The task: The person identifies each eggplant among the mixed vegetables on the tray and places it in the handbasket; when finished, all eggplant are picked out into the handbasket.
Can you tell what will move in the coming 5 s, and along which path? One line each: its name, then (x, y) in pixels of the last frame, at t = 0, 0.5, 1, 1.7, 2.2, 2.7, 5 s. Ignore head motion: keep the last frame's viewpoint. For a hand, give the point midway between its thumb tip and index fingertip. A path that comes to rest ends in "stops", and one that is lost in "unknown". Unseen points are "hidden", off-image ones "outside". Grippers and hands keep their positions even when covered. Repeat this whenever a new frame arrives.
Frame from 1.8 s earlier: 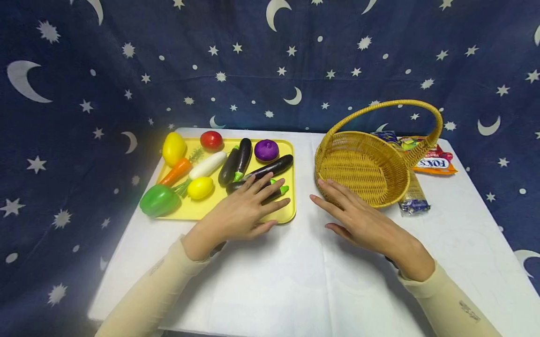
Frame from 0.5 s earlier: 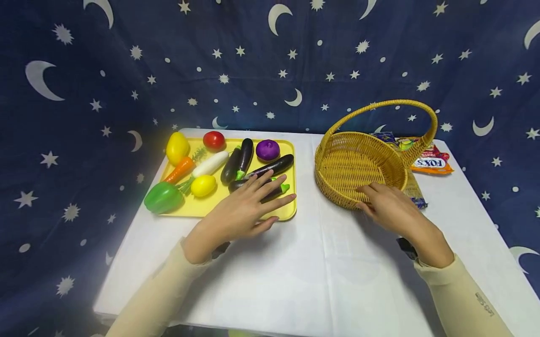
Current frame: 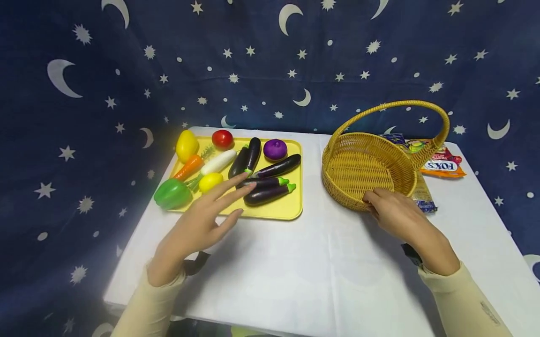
wicker handbasket: (370, 170) (369, 174) (370, 178) (371, 177) (370, 184) (371, 194) (372, 199)
left hand: (247, 198) (146, 171) (154, 187) (162, 194) (162, 195) (162, 196) (159, 200)
right hand: (371, 209) (369, 215) (369, 219) (368, 218) (369, 227) (366, 241) (281, 195)

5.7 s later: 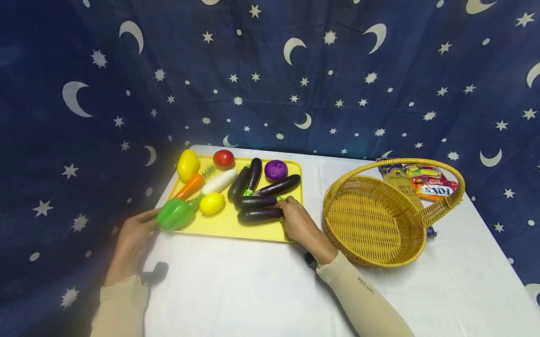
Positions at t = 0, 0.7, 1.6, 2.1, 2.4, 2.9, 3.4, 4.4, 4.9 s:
eggplant with green stem: (262, 215) (266, 217) (351, 228) (376, 193) (359, 185) (357, 188) (354, 201) (354, 202) (348, 202)
right hand: (281, 213) (285, 222) (375, 232) (392, 193) (375, 182) (375, 184) (373, 199) (371, 197) (384, 182)

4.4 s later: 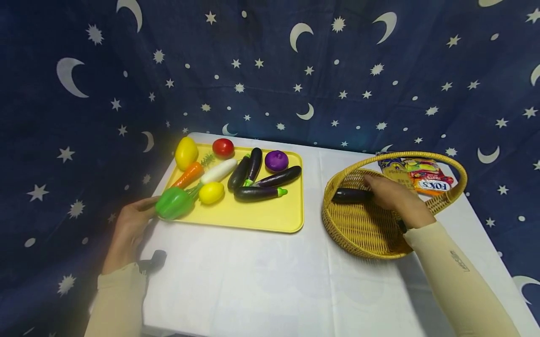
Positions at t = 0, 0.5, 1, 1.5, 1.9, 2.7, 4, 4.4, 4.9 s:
eggplant with green stem: (259, 193) (259, 193) (259, 193) (259, 193) (259, 193) (257, 193) (268, 198) (279, 200) (313, 197)
right hand: (372, 191) (388, 176) (325, 196) (269, 196) (276, 184) (270, 187) (285, 193) (296, 195) (336, 195)

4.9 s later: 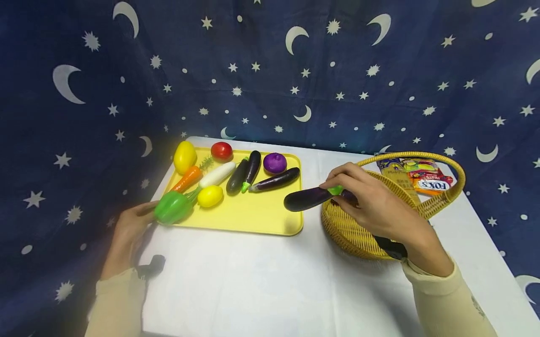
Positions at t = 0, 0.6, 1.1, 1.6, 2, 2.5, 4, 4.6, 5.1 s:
eggplant with green stem: (310, 198) (365, 203) (354, 200) (350, 198) (350, 197) (350, 201) (350, 208) (337, 209) (337, 209)
right hand: (333, 196) (389, 203) (371, 196) (366, 195) (369, 195) (374, 199) (373, 206) (375, 191) (329, 171)

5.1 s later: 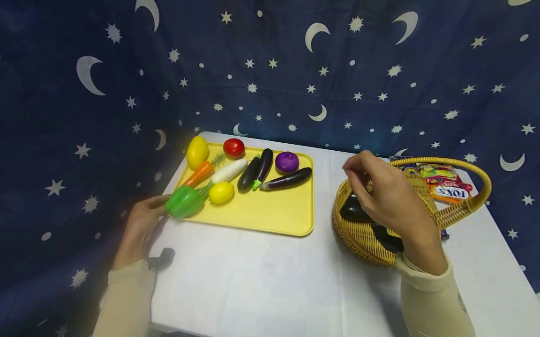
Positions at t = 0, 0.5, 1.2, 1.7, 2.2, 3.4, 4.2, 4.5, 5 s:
long dark eggplant: (288, 180) (288, 180) (284, 179) (285, 179) (284, 183) (301, 188) (364, 220) (401, 219) (381, 217)
right hand: (348, 173) (298, 176) (299, 177) (298, 174) (298, 173) (314, 190) (385, 221) (426, 221) (398, 218)

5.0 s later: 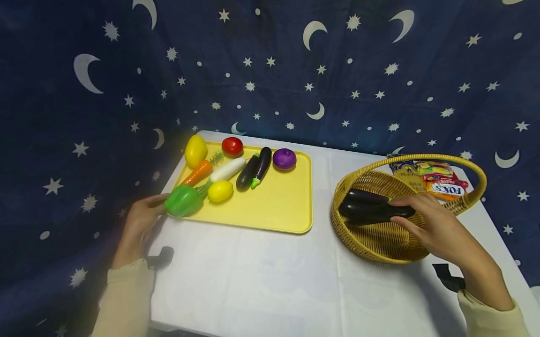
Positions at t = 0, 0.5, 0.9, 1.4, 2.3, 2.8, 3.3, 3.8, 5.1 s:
long dark eggplant: (379, 213) (383, 218) (378, 217) (375, 223) stops
right hand: (395, 215) (403, 220) (396, 222) (390, 225) unknown

